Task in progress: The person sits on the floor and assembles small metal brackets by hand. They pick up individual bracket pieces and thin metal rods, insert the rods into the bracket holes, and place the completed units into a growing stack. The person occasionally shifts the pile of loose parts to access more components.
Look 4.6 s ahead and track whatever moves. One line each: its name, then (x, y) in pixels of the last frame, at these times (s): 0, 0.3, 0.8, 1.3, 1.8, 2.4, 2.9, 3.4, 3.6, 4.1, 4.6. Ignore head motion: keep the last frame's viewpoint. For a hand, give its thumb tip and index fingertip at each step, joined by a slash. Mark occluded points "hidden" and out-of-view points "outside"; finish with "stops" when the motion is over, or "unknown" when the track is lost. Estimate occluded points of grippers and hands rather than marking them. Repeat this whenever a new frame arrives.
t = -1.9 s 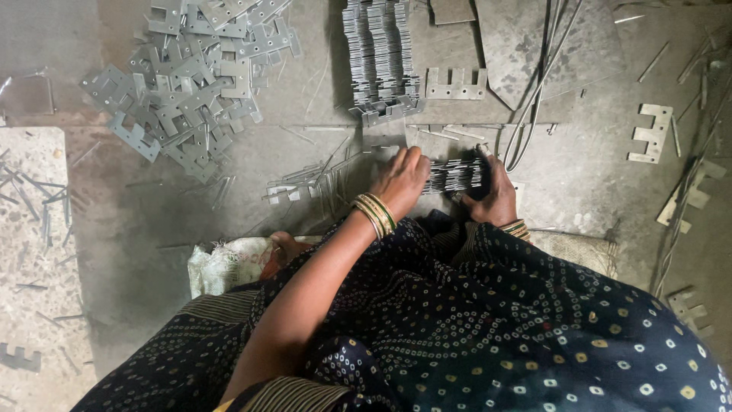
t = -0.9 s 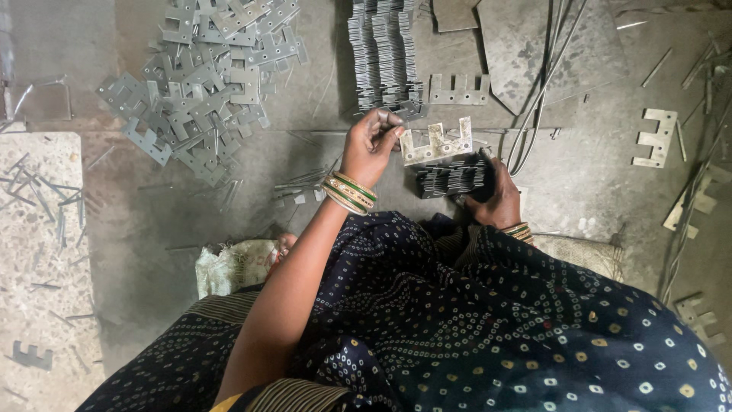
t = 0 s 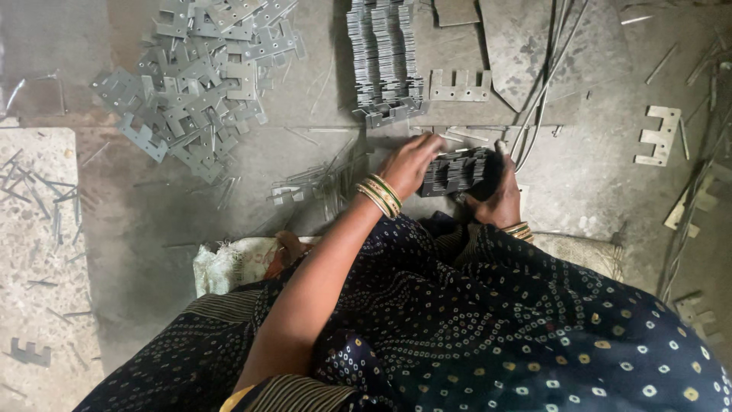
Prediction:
small stack of E-shaped metal plates: (457, 173) (459, 175) (457, 181) (461, 179) (458, 178) (462, 182) stops
E-shaped metal plate: hidden hidden hidden hidden hidden hidden hidden (456, 170) (454, 148) (454, 137) (477, 70)
left hand: (430, 157)/(439, 152) (422, 170)/(443, 150) (433, 176)/(431, 145) (423, 156)/(428, 130) (416, 148)/(433, 124) (445, 183)/(443, 170) (455, 181)/(462, 172) (430, 144)/(432, 145) (422, 129)/(423, 130) (427, 121)/(425, 122) (440, 190)/(437, 182)
right hand: (462, 193)/(500, 150) (459, 193)/(485, 156) (458, 194)/(478, 166) (452, 199)/(499, 144) (451, 197)/(488, 146) (464, 204)/(482, 164) (462, 198)/(486, 163) stops

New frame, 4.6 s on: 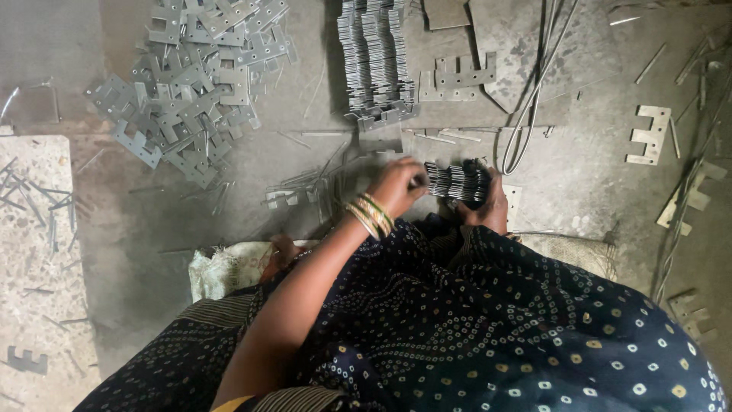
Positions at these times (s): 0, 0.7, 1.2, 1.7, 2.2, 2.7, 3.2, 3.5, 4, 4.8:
E-shaped metal plate: hidden (448, 155) (450, 13) stops
left hand: (429, 189)/(426, 182) (420, 149)/(413, 146) (440, 148)/(441, 133) (415, 169)/(423, 149) (423, 186)/(416, 184) (424, 193)/(417, 185) (417, 196)/(417, 181) (419, 197)/(418, 189) (429, 190)/(416, 186) (441, 196)/(424, 156)

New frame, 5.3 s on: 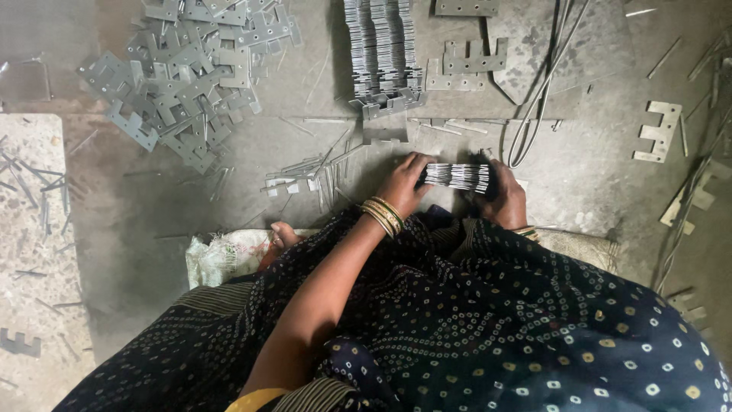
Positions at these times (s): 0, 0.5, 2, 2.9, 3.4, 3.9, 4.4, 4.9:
small stack of E-shaped metal plates: (456, 176) (455, 176) (387, 110) (378, 115) (387, 111) (385, 116) (375, 116) (375, 116)
grey E-shaped metal plate: hidden hidden hidden hidden hidden hidden (374, 54) (381, 85)
left hand: (431, 187)/(433, 160) (428, 188)/(430, 161) (364, 128)/(355, 107) (345, 114)/(325, 90) (344, 89)/(338, 65) (342, 92)/(342, 71) (337, 89)/(332, 78) (354, 100)/(340, 87)
right hand: (469, 192)/(490, 159) (473, 193)/(484, 162) (423, 118)/(426, 89) (446, 114)/(449, 73) (426, 140)/(418, 84) (432, 137)/(425, 94) (418, 69)/(399, 54) (411, 80)/(399, 76)

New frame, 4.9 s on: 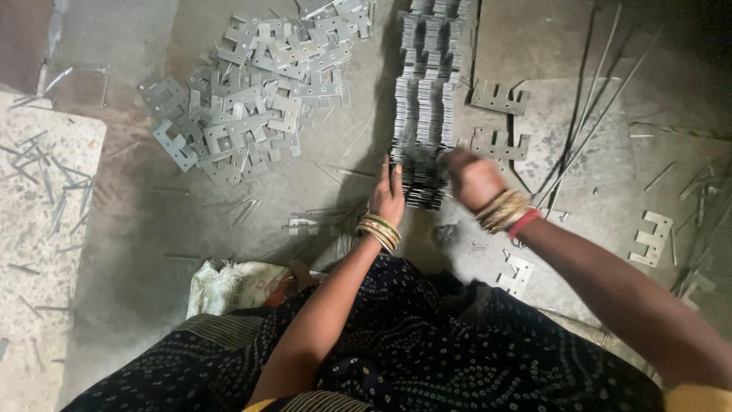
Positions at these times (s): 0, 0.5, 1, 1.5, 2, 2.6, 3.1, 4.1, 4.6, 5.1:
grey E-shaped metal plate: (429, 164) (466, 124) (506, 150) (475, 158) (493, 147) (477, 178) (434, 207) hidden hidden hidden
left hand: (399, 169)/(386, 153) (404, 174)/(389, 154) (380, 156)/(372, 145) (383, 136)/(388, 124) (392, 149)/(385, 130) (403, 160)/(387, 134) (403, 152)/(386, 129) (419, 177)/(396, 142) (438, 200)/(415, 157) (442, 217)/(424, 172)
right hand: (457, 164)/(447, 159) (484, 159)/(472, 145) (502, 178)/(498, 166) (484, 174)/(490, 152) (494, 178)/(497, 153) (480, 205)/(480, 169) (459, 222)/(454, 210) (473, 204)/(473, 174) (514, 111)/(508, 91) (498, 80)/(509, 70)

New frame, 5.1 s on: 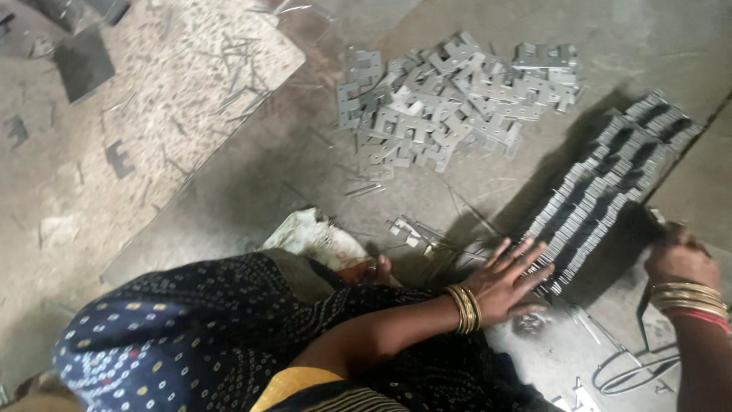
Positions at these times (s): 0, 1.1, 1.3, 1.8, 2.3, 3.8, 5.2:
long twisted metal wire: outside outside outside outside outside outside (485, 50)
left hand: (539, 309)/(550, 262) (342, 220)/(336, 184) (100, 310)/(92, 289) outside/(40, 316) (497, 311)/(512, 291) (479, 362)/(530, 345) (427, 265)/(421, 248)
right hand: (666, 241)/(683, 240) (420, 174)/(435, 135) (412, 238)/(413, 192) (585, 358)/(580, 294) outside outside (628, 200)/(623, 171)

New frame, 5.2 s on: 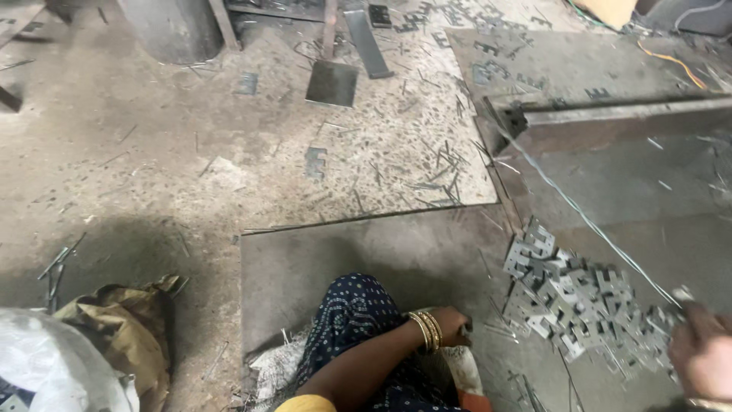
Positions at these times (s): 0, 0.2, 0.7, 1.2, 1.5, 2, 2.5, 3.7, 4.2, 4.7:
long twisted metal wire: (589, 223) (527, 173) (467, 162) (502, 230) (499, 211) (485, 184) (492, 201) outside outside outside
long flat metal strip with bent end: (367, 44) (367, 44) (367, 44) (367, 44) (367, 44) (367, 44) (375, 60) (433, 202) outside outside
left hand: (468, 345)/(466, 329) (470, 329)/(466, 320) (470, 315)/(463, 308) (480, 303)/(471, 293) (481, 297)/(470, 289) (475, 312)/(470, 307) (477, 305)/(467, 303) (457, 258)/(461, 246) outside outside
right hand: (687, 358)/(687, 339) (609, 253)/(609, 237) (550, 269)/(555, 268) (576, 298)/(575, 302) (583, 294)/(576, 288) (569, 279)/(558, 257) (579, 290)/(571, 272) outside outside outside

